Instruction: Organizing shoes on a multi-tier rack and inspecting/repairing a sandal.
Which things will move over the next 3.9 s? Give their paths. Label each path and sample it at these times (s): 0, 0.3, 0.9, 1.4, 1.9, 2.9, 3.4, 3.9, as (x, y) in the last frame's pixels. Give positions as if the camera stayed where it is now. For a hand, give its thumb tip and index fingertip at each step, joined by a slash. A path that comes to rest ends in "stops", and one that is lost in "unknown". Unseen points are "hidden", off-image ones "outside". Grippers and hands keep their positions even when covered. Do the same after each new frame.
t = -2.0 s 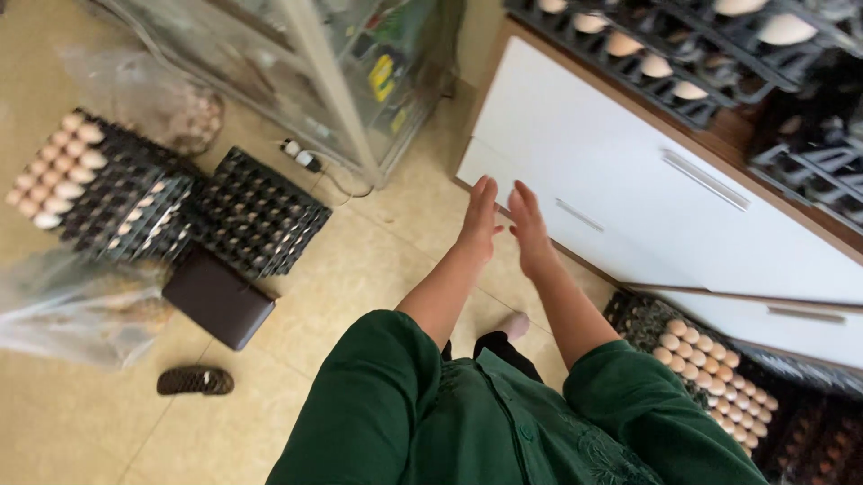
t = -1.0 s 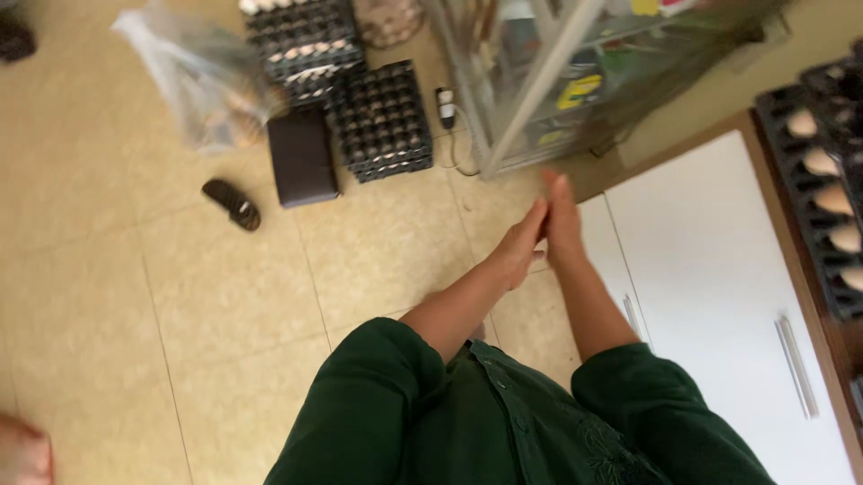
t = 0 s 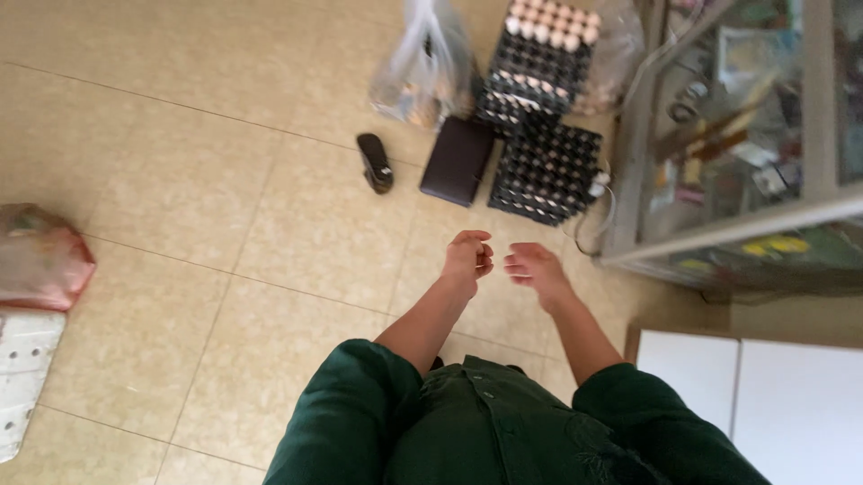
brown perforated slipper: (375, 162) (375, 162) (375, 162) (375, 162) (375, 162) (348, 123) (303, 8) outside
small white scrap: hidden hidden hidden (381, 157) (381, 157) (381, 157) (359, 61) (326, 15)
left hand: (480, 249)/(486, 235) (391, 203)/(393, 196) (322, 148)/(327, 145) (340, 138)/(343, 141) (360, 162)/(362, 165) (337, 102)/(329, 132) outside/(283, 1) outside
right hand: (517, 252)/(516, 245) (398, 199)/(399, 197) (331, 145)/(332, 145) (338, 132)/(340, 137) (373, 159)/(379, 160) (356, 114)/(364, 117) (307, 7)/outside outside

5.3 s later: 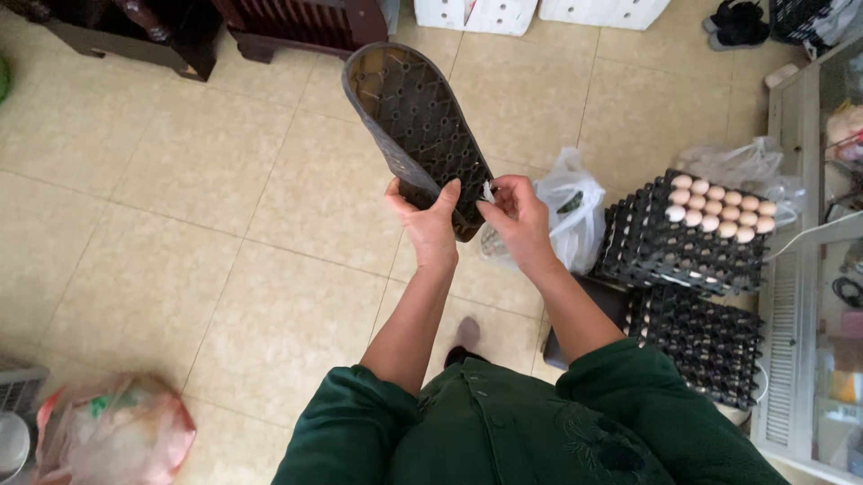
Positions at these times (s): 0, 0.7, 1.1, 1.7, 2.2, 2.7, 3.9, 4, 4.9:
brown perforated slipper: (418, 137) (447, 43) outside outside outside outside outside outside outside
small white scrap: (488, 193) (526, 122) (533, 102) (526, 103) hidden hidden hidden hidden hidden
left hand: (457, 175)/(403, 175) (476, 65)/(423, 68) (456, 12)/(415, 5) outside outside outside outside outside outside
right hand: (481, 206)/(495, 187) (532, 92)/(533, 83) (517, 56)/(518, 45) (510, 49)/(509, 43) (558, 58)/(558, 59) (577, 63)/(577, 66) (582, 29)/(591, 25) (600, 25)/(607, 20) outside

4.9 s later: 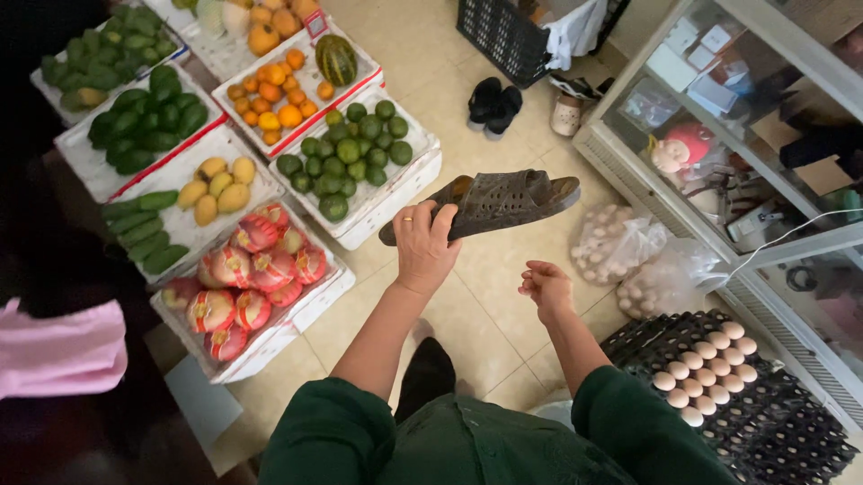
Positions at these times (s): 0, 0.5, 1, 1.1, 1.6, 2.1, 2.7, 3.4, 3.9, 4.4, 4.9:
brown perforated slipper: (485, 205) (474, 116) (463, 72) (464, 62) (458, 1) outside outside outside outside outside outside
brown perforated slipper: hidden hidden hidden hidden (474, 11) outside outside outside outside outside outside
left hand: (449, 226)/(454, 205) (440, 135)/(444, 105) (426, 90)/(428, 56) (434, 93)/(421, 56) (445, 3)/(455, 10) outside outside outside outside outside outside
right hand: (536, 272)/(534, 262) (516, 222)/(520, 208) (501, 192)/(510, 184) (503, 181)/(508, 174) (519, 133)/(523, 122) (540, 93)/(540, 89) (458, 125)/(455, 117) outside outside outside outside

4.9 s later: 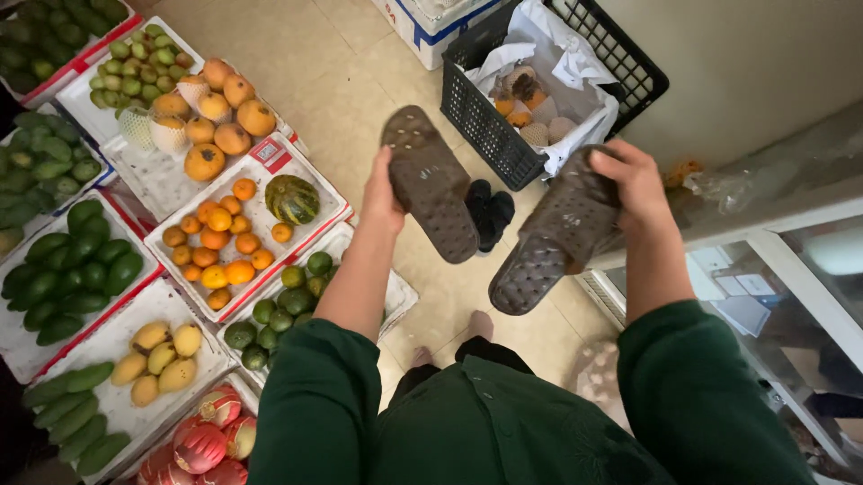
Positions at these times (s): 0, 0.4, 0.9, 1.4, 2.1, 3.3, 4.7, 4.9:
brown perforated slipper: (431, 182) (446, 225) (426, 284) (476, 234) (417, 86) stops
brown perforated slipper: (560, 232) (516, 238) (516, 298) (515, 295) (471, 166) (407, 118) stops
left hand: (384, 139)/(398, 152) (442, 177)/(438, 177) (458, 259)/(453, 266) (445, 259)/(432, 245) (426, 235)/(413, 223) (420, 230)/(433, 225) (511, 214)/(516, 203) (532, 204)/(535, 190)
right hand: (588, 156)/(594, 155) (515, 169)/(505, 146) (487, 276)/(477, 257) (503, 253)/(506, 236) (489, 143)/(496, 122) (473, 178)/(474, 172) (549, 203)/(547, 203) (558, 203)/(556, 203)

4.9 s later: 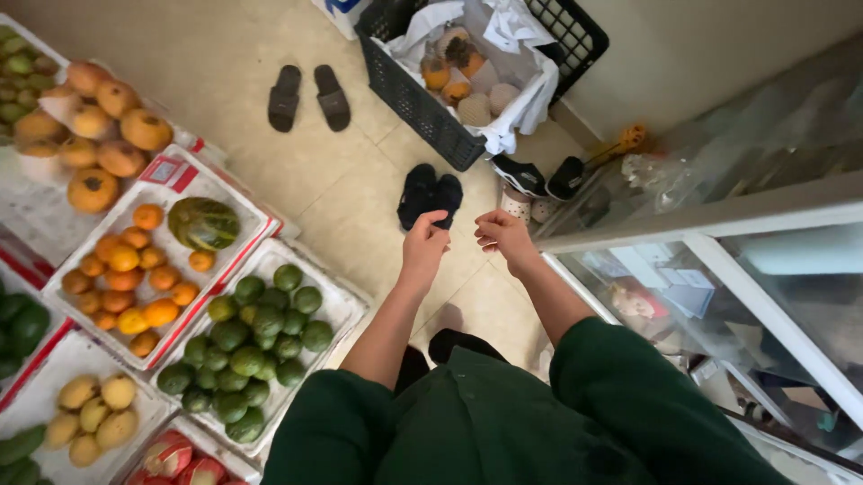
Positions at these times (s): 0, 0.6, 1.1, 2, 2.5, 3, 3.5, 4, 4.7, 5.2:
pair of black sport slides: (539, 176) (539, 176) (539, 176) (531, 172) (563, 153) (578, 147) (568, 144) (559, 138) (547, 129) (547, 129)
pair of beige clogs: (526, 206) (526, 206) (526, 206) (526, 206) (525, 192) (531, 191) (529, 163) (538, 171) stops
black strapped sandal: (417, 194) (417, 194) (417, 194) (417, 194) (417, 194) (417, 194) (417, 194) (417, 194) (417, 193) (521, 171)
black strapped sandal: (445, 199) (445, 199) (445, 199) (445, 199) (445, 199) (445, 199) (445, 199) (445, 199) (444, 202) (552, 185)
left hand: (444, 236)/(447, 216) (461, 191)/(465, 180) (482, 182)/(484, 183) (522, 174)/(522, 173) (522, 185)/(527, 177) (544, 190)/(543, 184) (540, 173)/(550, 164) (459, 188)/(462, 176) (408, 218)/(407, 211) (491, 194)/(498, 182)
right hand: (479, 223)/(478, 220) (516, 197)/(517, 193) (549, 164)/(552, 167) (545, 170)/(529, 164) (563, 148)/(568, 145) (576, 139)/(584, 135) (570, 137)/(575, 135) unknown

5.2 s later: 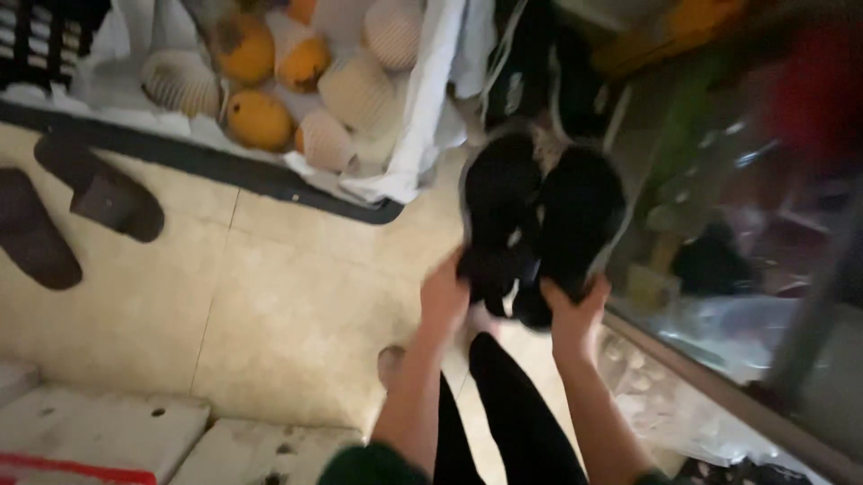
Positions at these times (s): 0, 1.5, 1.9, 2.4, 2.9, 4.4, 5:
black strapped sandal: (499, 216) (574, 92) (574, 92) hidden hidden hidden hidden
black strapped sandal: (577, 229) (604, 98) (604, 98) hidden hidden hidden hidden
right hand: (541, 277)/(589, 266) outside unknown

